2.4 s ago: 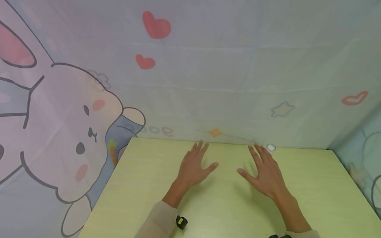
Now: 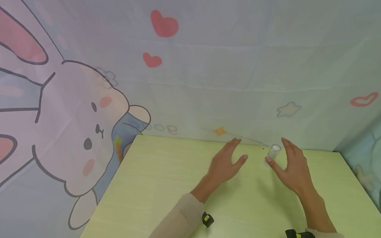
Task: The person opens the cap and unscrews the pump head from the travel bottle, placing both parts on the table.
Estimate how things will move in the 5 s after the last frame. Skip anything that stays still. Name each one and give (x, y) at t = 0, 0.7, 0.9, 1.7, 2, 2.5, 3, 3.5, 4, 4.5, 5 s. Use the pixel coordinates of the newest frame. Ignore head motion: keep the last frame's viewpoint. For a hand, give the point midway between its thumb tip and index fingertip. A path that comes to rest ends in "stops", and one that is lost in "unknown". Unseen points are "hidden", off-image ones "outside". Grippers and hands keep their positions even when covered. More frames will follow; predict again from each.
clear travel bottle with white pump: (272, 155) (272, 155) (272, 155) (272, 155) (272, 155) (272, 155) (272, 155) (275, 154) (275, 154) (271, 155) (264, 155)
clear plastic cap: (275, 149) (275, 149) (275, 149) (275, 149) (275, 149) (275, 149) (275, 149) (275, 149) (275, 149) (271, 148) (263, 148)
left hand: (239, 145) (245, 144) (248, 144) (256, 150) (258, 149) (260, 152) (261, 152) (263, 153) (263, 152) (260, 151) (252, 152)
right hand: (269, 147) (277, 144) (279, 144) (278, 148) (276, 149) (274, 150) (273, 151) (270, 152) (269, 153) (265, 152) (257, 152)

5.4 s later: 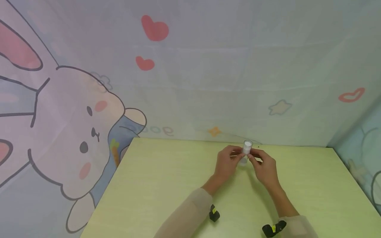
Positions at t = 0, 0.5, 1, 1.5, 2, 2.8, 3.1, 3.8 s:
clear travel bottle with white pump: (245, 153) (238, 153) (232, 154) (230, 154) (228, 156) (226, 158) stops
clear plastic cap: (248, 145) (240, 145) (233, 148) (231, 148) (229, 149) (228, 151) stops
left hand: (239, 150) (233, 150) (227, 152) (225, 152) (224, 153) (222, 155) stops
right hand: (244, 150) (237, 150) (231, 153) (229, 153) (228, 154) (226, 156) stops

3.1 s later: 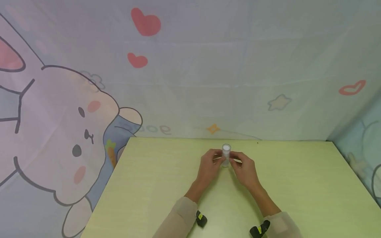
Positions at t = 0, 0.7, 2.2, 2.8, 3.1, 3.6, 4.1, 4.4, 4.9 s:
right hand: (226, 154) (224, 154) (221, 147) stops

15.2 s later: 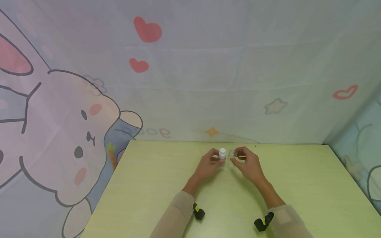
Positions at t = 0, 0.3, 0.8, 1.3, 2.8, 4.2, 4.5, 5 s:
clear plastic cap: (233, 154) (232, 156) (232, 159) (231, 160) stops

